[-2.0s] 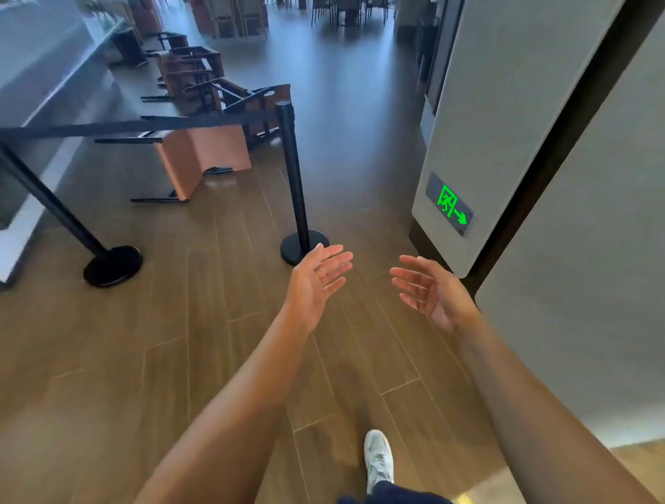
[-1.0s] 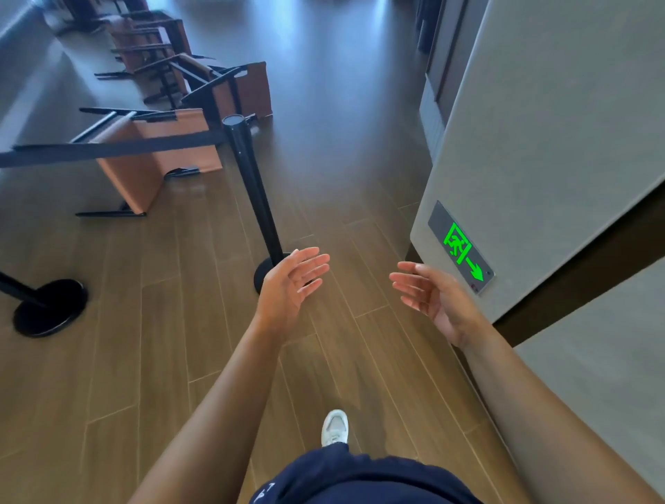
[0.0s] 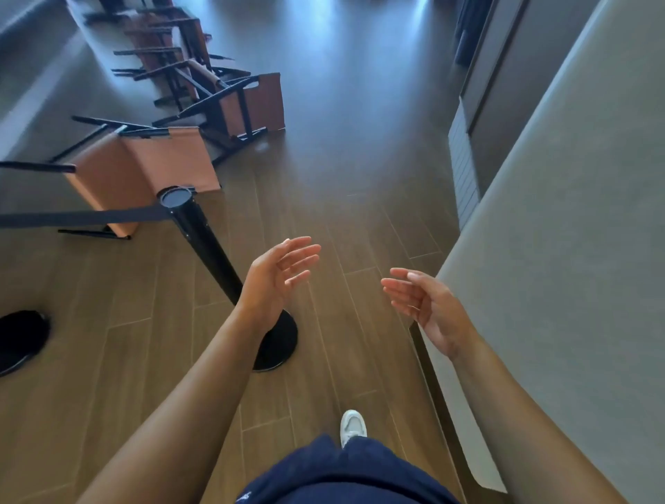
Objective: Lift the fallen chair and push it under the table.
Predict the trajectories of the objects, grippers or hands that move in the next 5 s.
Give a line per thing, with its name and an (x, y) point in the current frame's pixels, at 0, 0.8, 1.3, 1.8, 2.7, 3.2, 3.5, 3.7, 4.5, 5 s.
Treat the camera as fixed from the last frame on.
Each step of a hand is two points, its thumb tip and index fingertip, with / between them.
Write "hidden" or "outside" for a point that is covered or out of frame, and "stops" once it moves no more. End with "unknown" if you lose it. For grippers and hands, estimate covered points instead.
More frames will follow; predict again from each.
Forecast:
left hand: (288, 243)/(313, 242) (297, 176)/(316, 174) (297, 119)/(311, 116) (287, 79)/(299, 77) (302, 33)/(311, 28) (277, 21)/(283, 18) (259, 14)/(264, 11) (249, 15)/(253, 14) (227, 7)/(231, 7) (205, 15)/(207, 14)
right hand: (409, 275)/(391, 272) (387, 207)/(373, 208) (361, 148)/(350, 148) (360, 114)/(351, 112) (359, 63)/(350, 67) (330, 43)/(322, 47) (309, 27)/(302, 30) (300, 27)/(293, 29) (265, 19)/(260, 23) (237, 27)/(233, 29)

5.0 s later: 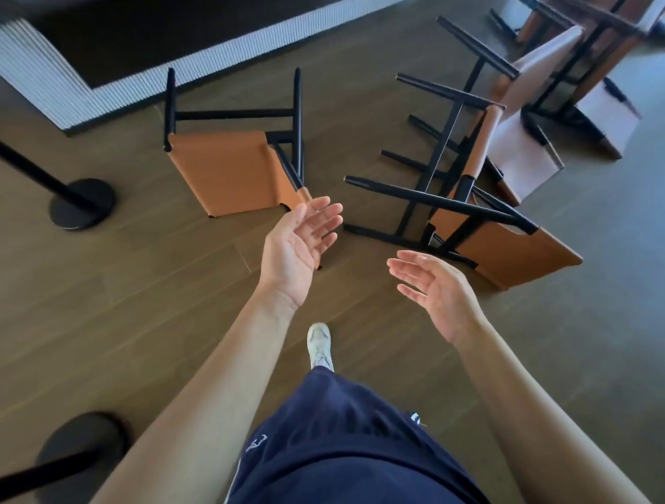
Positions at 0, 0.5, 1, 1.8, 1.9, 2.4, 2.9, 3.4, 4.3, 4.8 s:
tan leather chair with black legs: (255, 168) (255, 168) (255, 168) (255, 168) (255, 168) (255, 168) (255, 168) (255, 168) (255, 168) (265, 178)
left hand: (306, 209)/(330, 202) (262, 138)/(281, 131) (251, 128)/(270, 125) (279, 128)/(294, 130) (279, 134)/(292, 134) (278, 167)/(289, 164) (289, 205)/(296, 200) (304, 241)/(310, 235) (316, 252)/(314, 242) (321, 254)/(317, 243)
right hand: (418, 259)/(396, 255) (351, 173)/(336, 173) (327, 152)/(314, 153) (335, 142)/(324, 144) (333, 148)/(322, 150) (321, 173)/(314, 174) (322, 203)/(315, 203) (331, 237)/(329, 234) (319, 248)/(316, 242) (316, 236)/(316, 240)

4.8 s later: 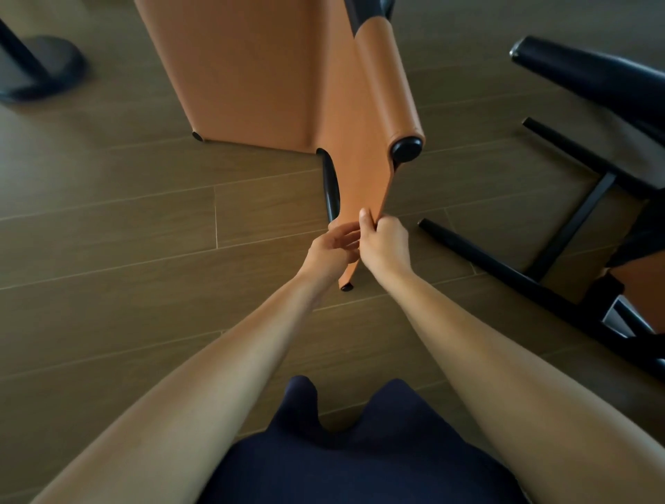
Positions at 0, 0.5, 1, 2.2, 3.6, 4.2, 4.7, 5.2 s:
tan leather chair with black legs: (303, 78) (301, 72) (291, 70) outside outside outside outside outside
left hand: (363, 255)/(363, 225) (341, 261)/(352, 230) (334, 260)/(324, 216) outside outside unknown
right hand: (366, 205)/(361, 218) (362, 201)/(355, 216) (334, 199)/(328, 224) outside outside outside outside outside

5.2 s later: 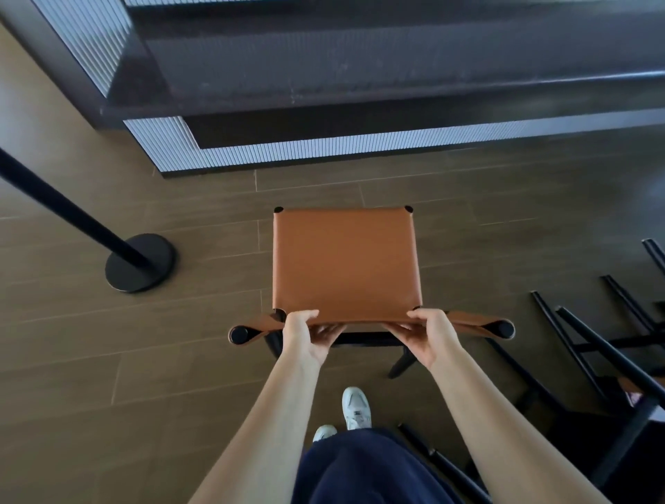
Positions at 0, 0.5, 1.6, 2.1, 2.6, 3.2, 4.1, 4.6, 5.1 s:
tan leather chair with black legs: (348, 286) (355, 225) (354, 133) (331, 95) (267, 58) (237, 71) (240, 91) (236, 96) (243, 89)
left hand: (322, 316)/(321, 308) (322, 231)/(322, 225) (321, 102)/(321, 100) (290, 70)/(294, 71) (228, 45)/(226, 38) (201, 65)/(200, 57) (204, 80)/(203, 73) (207, 97)/(206, 91) (215, 86)/(213, 80)
right hand: (406, 318)/(404, 306) (404, 231)/(404, 221) (397, 108)/(396, 109) (368, 68)/(367, 67) (301, 45)/(304, 27) (269, 58)/(274, 46) (272, 73)/(278, 73) (278, 96)/(284, 92) (279, 83)/(284, 79)

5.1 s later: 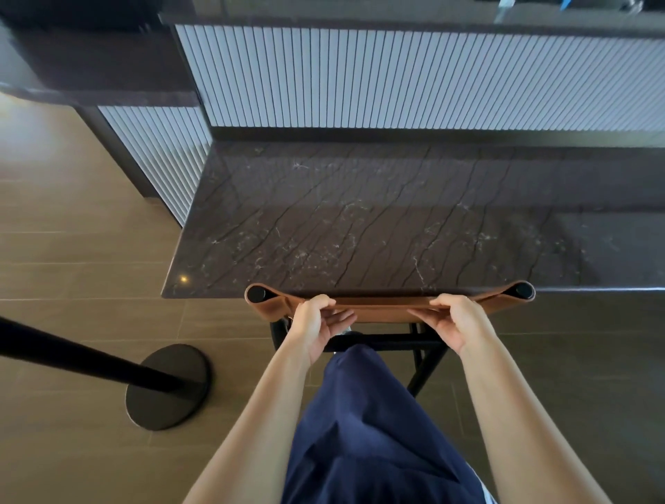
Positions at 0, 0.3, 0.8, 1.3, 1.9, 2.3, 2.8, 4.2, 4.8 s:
tan leather chair with black legs: (374, 310) (375, 312) (360, 326) (366, 320) (366, 321) (367, 321) (368, 320) (364, 329) (364, 329)
left hand: (334, 305)/(336, 302) (333, 306)/(334, 302) (323, 344)/(324, 337) (334, 333)/(335, 327) (334, 338)/(333, 328) (333, 336)/(333, 325) (330, 334)/(320, 322) (359, 395)/(375, 386) outside
right hand: (428, 305)/(431, 291) (426, 308)/(428, 295) (415, 346)/(416, 332) (422, 336)/(423, 323) (421, 340)/(425, 325) (420, 336)/(423, 326) (440, 332)/(435, 322) (477, 405)/(466, 388) outside

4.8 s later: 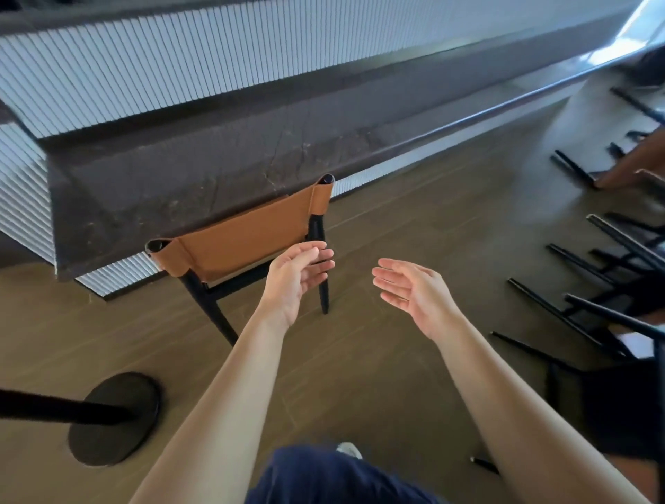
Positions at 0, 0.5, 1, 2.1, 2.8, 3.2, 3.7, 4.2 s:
left hand: (315, 253)/(326, 247) (354, 306)/(370, 310) (565, 463)/(593, 489) outside unknown
right hand: (389, 266)/(379, 265) (439, 358)/(429, 346) outside outside unknown

